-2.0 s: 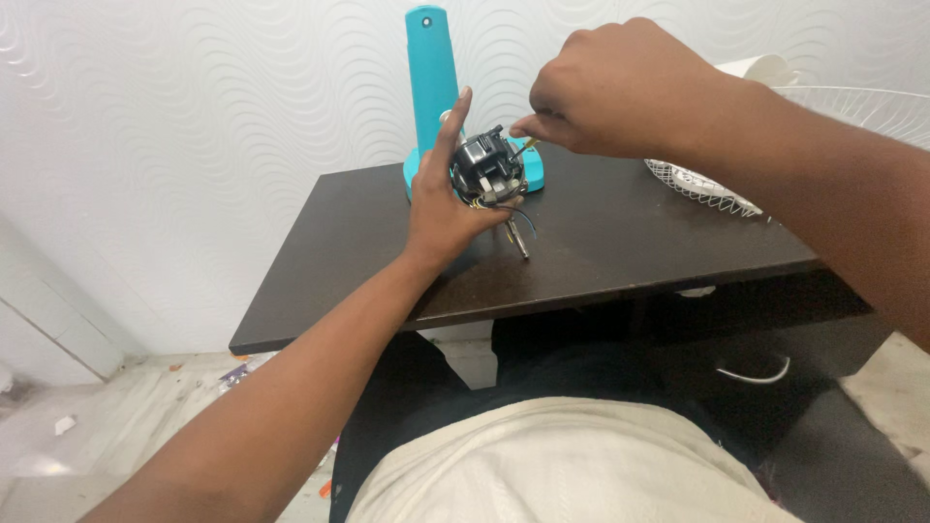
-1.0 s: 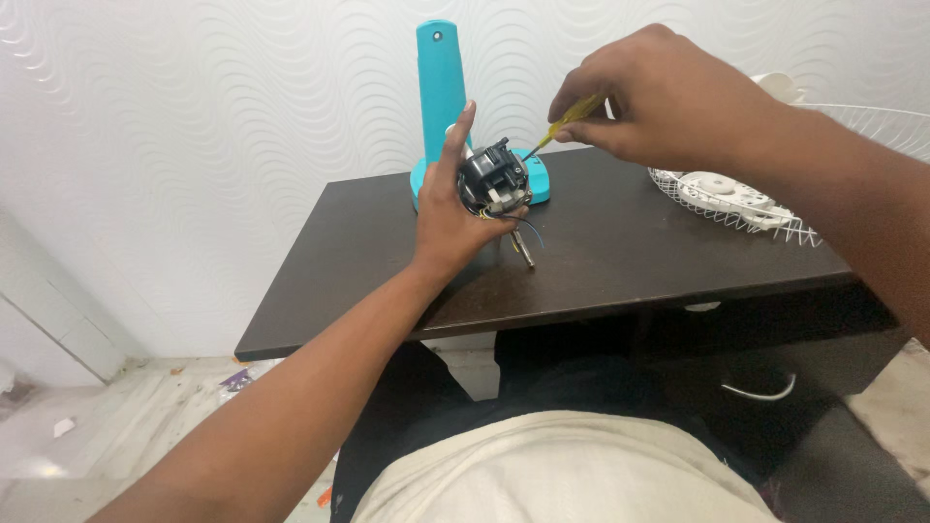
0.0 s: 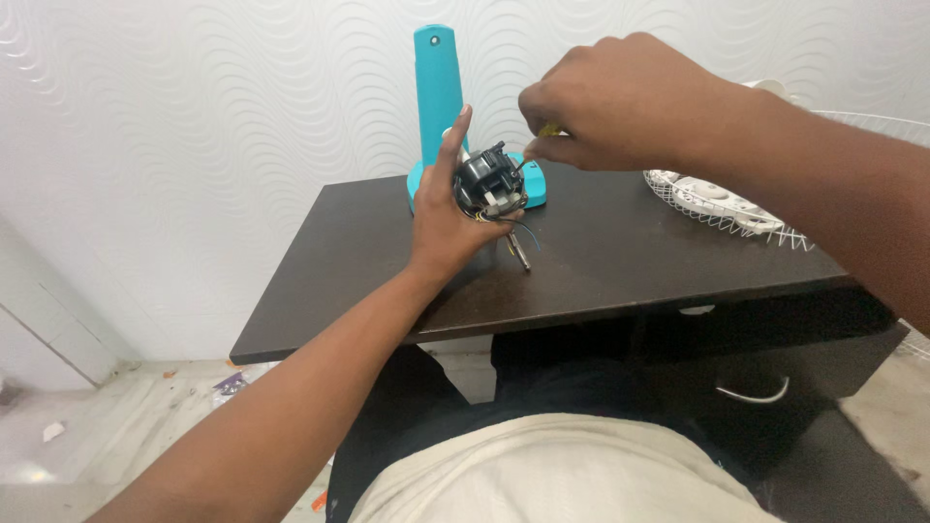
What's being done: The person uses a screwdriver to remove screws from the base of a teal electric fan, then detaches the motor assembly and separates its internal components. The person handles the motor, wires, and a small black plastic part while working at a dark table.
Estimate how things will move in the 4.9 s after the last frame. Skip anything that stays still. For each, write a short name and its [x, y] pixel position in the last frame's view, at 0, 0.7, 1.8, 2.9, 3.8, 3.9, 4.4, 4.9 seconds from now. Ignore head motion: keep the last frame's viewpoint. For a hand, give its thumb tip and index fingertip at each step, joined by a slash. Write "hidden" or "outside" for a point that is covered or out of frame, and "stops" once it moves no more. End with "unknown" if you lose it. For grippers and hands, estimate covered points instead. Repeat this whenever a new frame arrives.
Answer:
yellow screwdriver: [543, 135] [547, 145] [546, 145] [552, 163] [629, 242] stops
small round white knob: hidden hidden hidden hidden [713, 189] [713, 189] [717, 188] [732, 157]
right hand: [540, 151]/[563, 126] [546, 158]/[557, 126] [553, 166]/[545, 122] [551, 162]/[569, 151] [750, 133]/[749, 119] [777, 148]/[772, 135] [714, 198]/[716, 174] [740, 147]/[752, 149]

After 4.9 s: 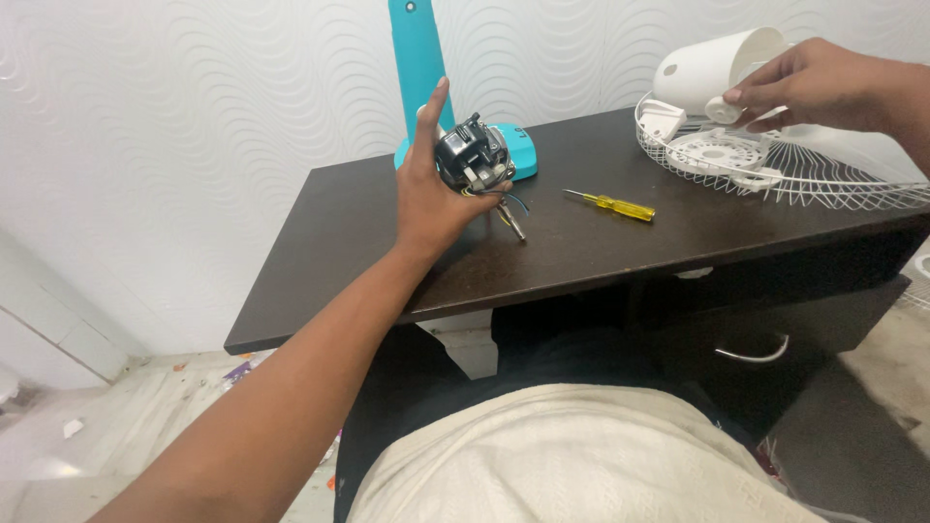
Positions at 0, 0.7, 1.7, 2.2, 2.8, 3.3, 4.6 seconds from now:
small round white knob: [722, 109] [622, 160] [607, 175] stops
white perforated disc cover: [718, 153] hidden [719, 152] [720, 138] [795, 121] [791, 135] [791, 135]
right hand: [731, 98]/[743, 100] [625, 167]/[626, 157] [729, 164]/[737, 122] [738, 151]/[740, 106] [825, 101]/[836, 84] [732, 155]/[725, 149] [720, 163]/[715, 156]

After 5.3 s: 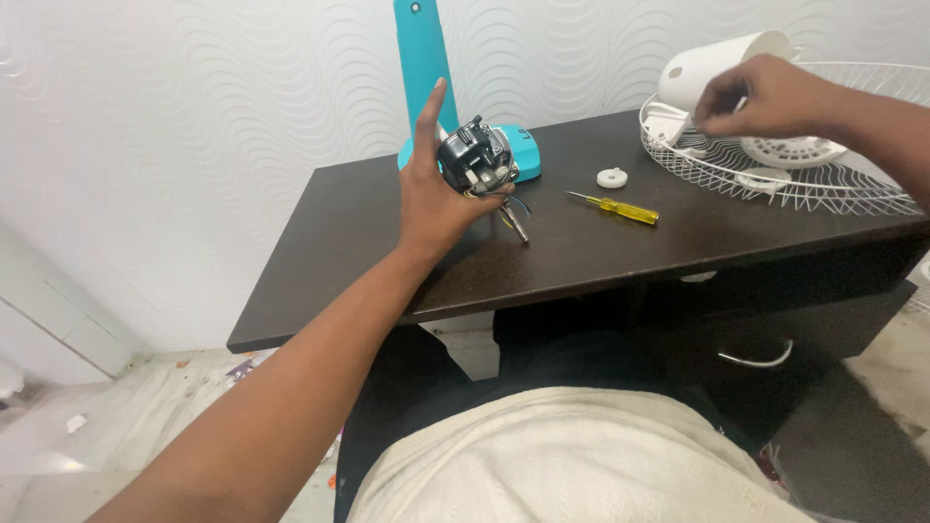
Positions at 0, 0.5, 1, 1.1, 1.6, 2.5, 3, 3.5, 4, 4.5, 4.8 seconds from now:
yellow screwdriver: [619, 208] [619, 208] [619, 208] [619, 208] [619, 208] [610, 204] [561, 86] [537, 103] [532, 103] [515, 82] [514, 74]
small metal screw: [699, 129] [526, 117] [496, 127] [493, 129] [492, 132] hidden hidden hidden hidden hidden hidden
right hand: [704, 133]/[702, 126] [531, 120]/[533, 110] [503, 133]/[504, 127] [501, 135]/[502, 126] [502, 140]/[501, 129] [619, 212]/[627, 199] [555, 98]/[555, 80] [533, 119]/[528, 104] [530, 121]/[525, 104] [524, 100]/[521, 61] [518, 96]/[534, 70]

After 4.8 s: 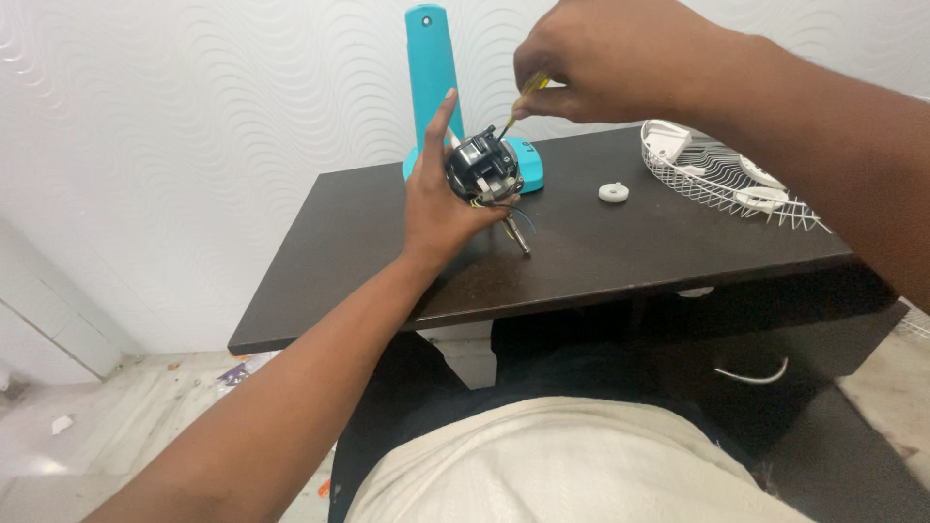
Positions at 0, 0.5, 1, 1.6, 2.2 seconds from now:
yellow screwdriver: [529, 90] [523, 86] [523, 101] [530, 95] [519, 113]
right hand: [528, 110]/[545, 84] [522, 107]/[534, 76] [529, 101]/[554, 78] [530, 122]/[525, 77] [525, 110]/[563, 87]

